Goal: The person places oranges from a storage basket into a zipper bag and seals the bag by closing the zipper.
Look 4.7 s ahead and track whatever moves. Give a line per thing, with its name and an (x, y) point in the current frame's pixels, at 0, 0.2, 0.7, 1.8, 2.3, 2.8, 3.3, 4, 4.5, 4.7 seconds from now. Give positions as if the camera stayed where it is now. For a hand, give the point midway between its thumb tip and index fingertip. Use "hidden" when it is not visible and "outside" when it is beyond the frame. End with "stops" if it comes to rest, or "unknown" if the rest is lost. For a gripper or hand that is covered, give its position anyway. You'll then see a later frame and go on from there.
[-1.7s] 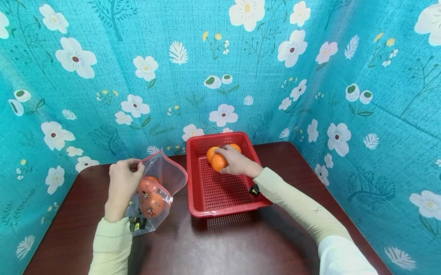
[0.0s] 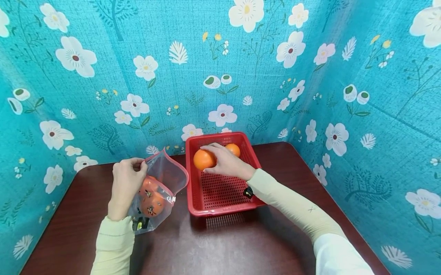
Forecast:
orange: (204, 160) (202, 160) (195, 162) (183, 168) (181, 169) (178, 173) (169, 184) stops
right hand: (205, 160) (203, 161) (197, 162) (185, 169) (183, 172) (179, 174) (182, 171) (204, 158) (209, 156) (210, 159)

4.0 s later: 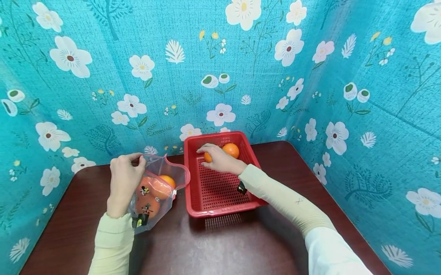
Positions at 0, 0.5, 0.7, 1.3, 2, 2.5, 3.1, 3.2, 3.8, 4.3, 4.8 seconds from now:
orange: (212, 155) (212, 155) (213, 156) (213, 156) (213, 156) (213, 157) (212, 157) (211, 156) (202, 152) (196, 151) (192, 152)
right hand: (202, 158) (207, 157) (209, 159) (211, 156) (212, 155) (211, 156) (211, 156) (210, 156) (202, 152) (195, 150) (190, 151)

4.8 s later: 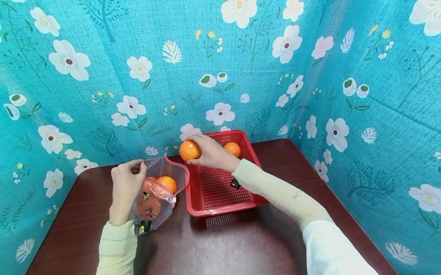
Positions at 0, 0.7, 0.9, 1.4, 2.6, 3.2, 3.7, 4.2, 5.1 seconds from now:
orange: (190, 151) (177, 166) (175, 168) (169, 177) (161, 193) (158, 209) stops
right hand: (189, 151) (177, 167) (174, 171) (170, 179) (163, 192) (175, 173) (195, 157) (212, 149) (227, 152)

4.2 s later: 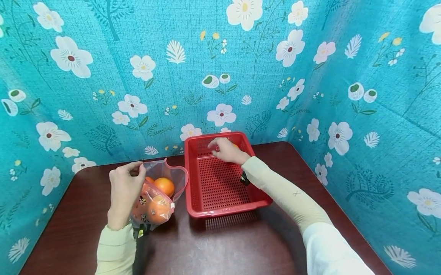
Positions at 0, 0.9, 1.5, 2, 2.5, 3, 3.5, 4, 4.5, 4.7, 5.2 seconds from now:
orange: (233, 151) (231, 151) (231, 154) (230, 158) (229, 159) (227, 158) (223, 157) (213, 157) (204, 162) (200, 164) (193, 168)
right hand: (213, 150) (227, 153) (229, 156) (227, 159) (226, 162) (223, 159) (220, 157) (211, 159) (203, 164) (199, 165) (192, 170)

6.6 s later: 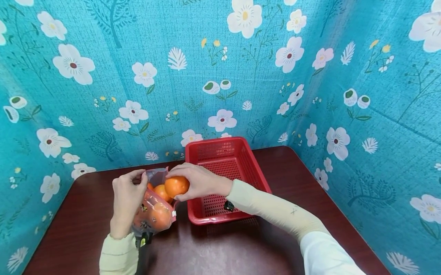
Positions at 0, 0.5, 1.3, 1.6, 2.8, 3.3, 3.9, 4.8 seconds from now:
clear zipper bag with pink seal: (155, 204) (154, 204) (152, 204) (153, 205) (154, 205) (153, 205) (152, 205) (147, 215)
orange: (177, 186) (169, 191) (163, 196) (163, 198) (176, 196) (173, 195) (171, 192) (169, 189)
right hand: (174, 190) (166, 195) (162, 200) (160, 202) (178, 215) (174, 209) (177, 205) (178, 207)

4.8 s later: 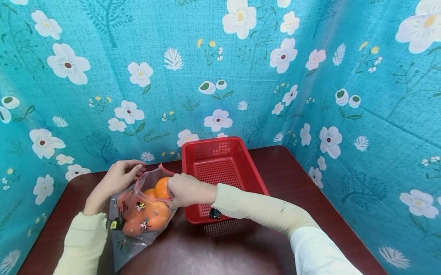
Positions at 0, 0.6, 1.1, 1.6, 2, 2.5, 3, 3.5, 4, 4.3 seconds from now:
clear zipper bag with pink seal: (143, 214) (144, 214) (145, 214) (148, 209) (148, 204) (144, 195) (140, 192) stops
orange: (157, 215) (159, 215) (159, 216) (163, 211) (165, 206) (166, 198) (165, 191) stops
orange: (166, 189) (166, 188) (161, 186) (155, 183) (151, 181) (146, 181) stops
left hand: (147, 166) (164, 171) (151, 169) (134, 166) (122, 167) (100, 166) (87, 173) (90, 173) (87, 169) (90, 168)
right hand: (175, 206) (175, 204) (176, 200) (179, 189) (177, 177) (179, 164) (178, 160) (179, 158) (180, 153) (180, 155)

